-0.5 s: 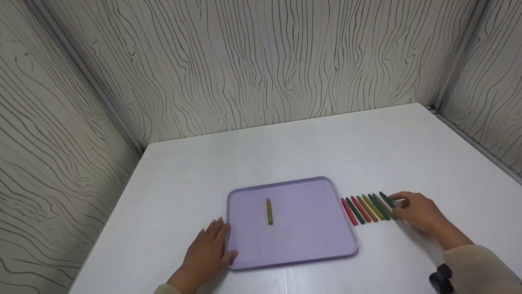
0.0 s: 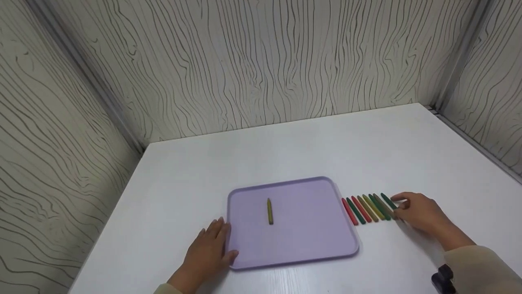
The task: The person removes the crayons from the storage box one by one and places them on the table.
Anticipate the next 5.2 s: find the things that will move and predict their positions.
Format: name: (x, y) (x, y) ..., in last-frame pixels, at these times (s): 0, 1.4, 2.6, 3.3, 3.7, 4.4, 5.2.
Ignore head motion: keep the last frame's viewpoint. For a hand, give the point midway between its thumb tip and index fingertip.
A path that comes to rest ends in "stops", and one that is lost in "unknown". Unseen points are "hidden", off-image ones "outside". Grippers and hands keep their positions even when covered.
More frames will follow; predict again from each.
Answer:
right hand: (401, 212) (344, 189) (290, 205) (274, 213) (274, 215) (277, 216) (273, 213)

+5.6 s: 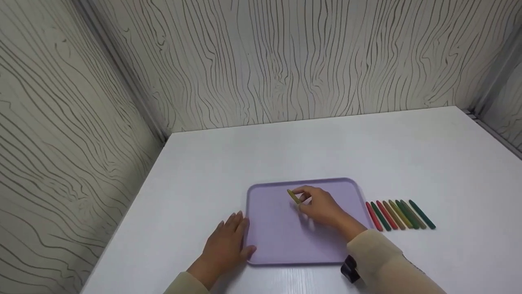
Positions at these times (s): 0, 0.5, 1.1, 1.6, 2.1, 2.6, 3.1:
yellow crayon: (295, 198) (321, 193) (358, 191) (380, 192) (402, 195) (423, 202) (429, 209)
right hand: (303, 207) (327, 198) (364, 199) (385, 200) (408, 204) (430, 210) (438, 217)

